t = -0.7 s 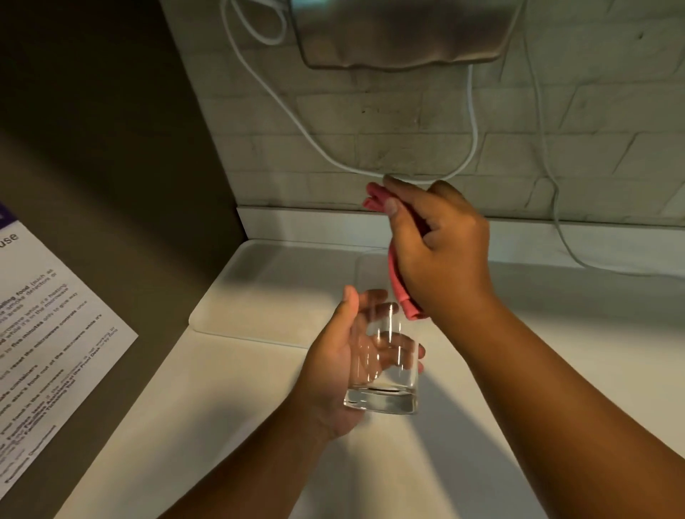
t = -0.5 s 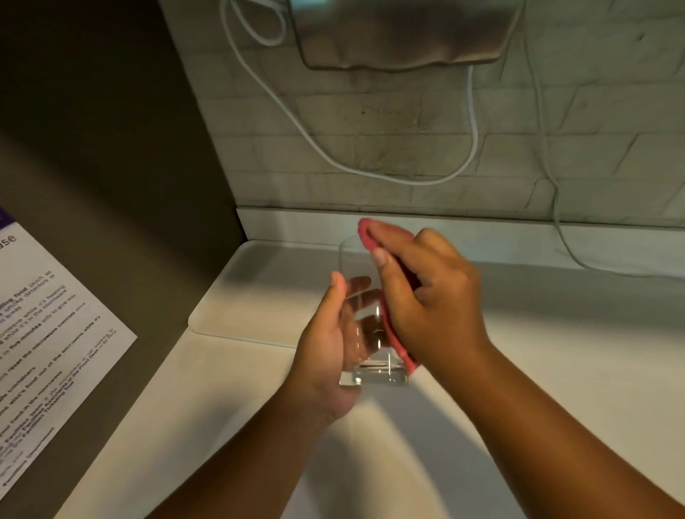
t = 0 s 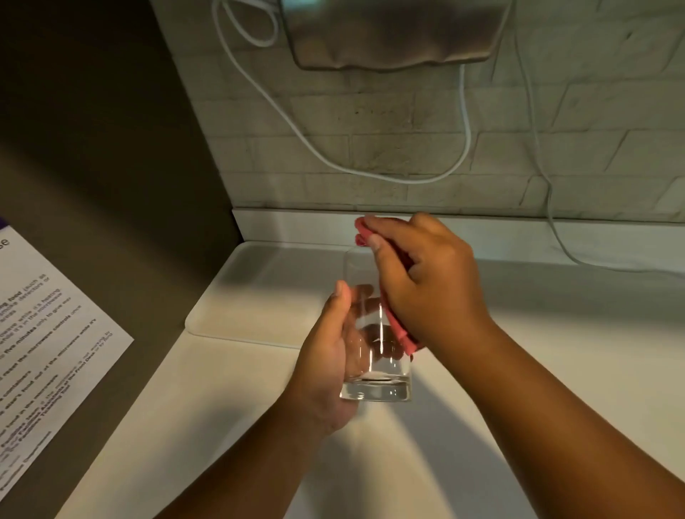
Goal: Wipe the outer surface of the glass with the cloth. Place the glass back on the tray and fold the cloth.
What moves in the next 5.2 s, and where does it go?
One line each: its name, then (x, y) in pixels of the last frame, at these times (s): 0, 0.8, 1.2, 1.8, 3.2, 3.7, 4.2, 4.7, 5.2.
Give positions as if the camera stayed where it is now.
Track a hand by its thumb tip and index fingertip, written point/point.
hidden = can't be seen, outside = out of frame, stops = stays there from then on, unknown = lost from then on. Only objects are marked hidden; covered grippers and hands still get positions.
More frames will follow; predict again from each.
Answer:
clear drinking glass: (376, 326) (361, 306) (380, 333) (340, 296) (373, 320) (384, 357) (350, 319) (344, 299) (345, 298)
red cloth: (390, 294) (398, 354) (404, 308) (433, 330) (404, 305) (370, 292) (448, 333) (507, 374) (518, 384)
left hand: (347, 286)/(386, 293) (336, 272)/(372, 279) (358, 296)/(387, 300) (321, 263)/(372, 264) (357, 285)/(389, 292) (373, 304)/(404, 320) (341, 281)/(375, 284) (360, 294)/(329, 262) (359, 313)/(328, 271)
right hand: (376, 234)/(370, 211) (387, 311)/(375, 280) (395, 248)/(390, 224) (437, 271)/(430, 252) (406, 246)/(403, 219) (363, 227)/(359, 200) (454, 278)/(449, 259) (511, 319)/(501, 299) (518, 327)/(507, 304)

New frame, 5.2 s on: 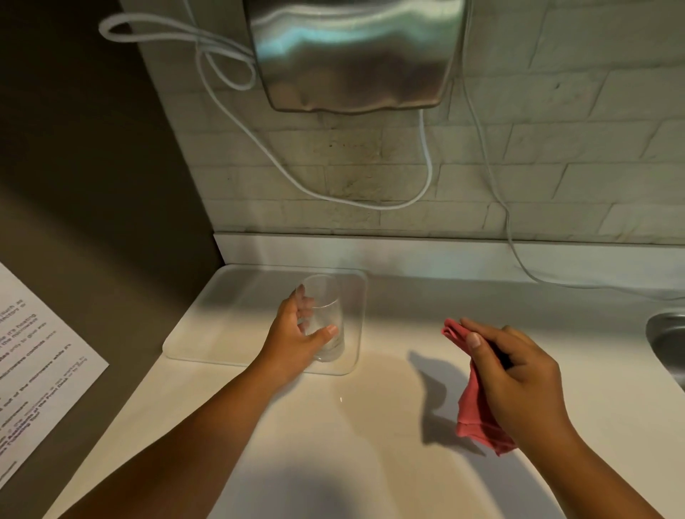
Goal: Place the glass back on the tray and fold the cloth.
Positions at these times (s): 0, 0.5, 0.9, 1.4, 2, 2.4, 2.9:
red cloth: (475, 394) (471, 383) (445, 380) (424, 352) (436, 324) (428, 316) (419, 317)
left hand: (334, 333)/(305, 292) (410, 367)/(406, 323) (430, 346)/(423, 338) (418, 319)/(426, 322) (397, 310)/(402, 309) (394, 305)/(397, 303) (416, 338)/(400, 302)
right hand: (473, 340)/(464, 320) (461, 337)/(440, 322) (437, 348)/(440, 318) (451, 373)/(422, 339) (465, 304)/(449, 307) (438, 310)/(435, 303) (426, 338)/(437, 308)

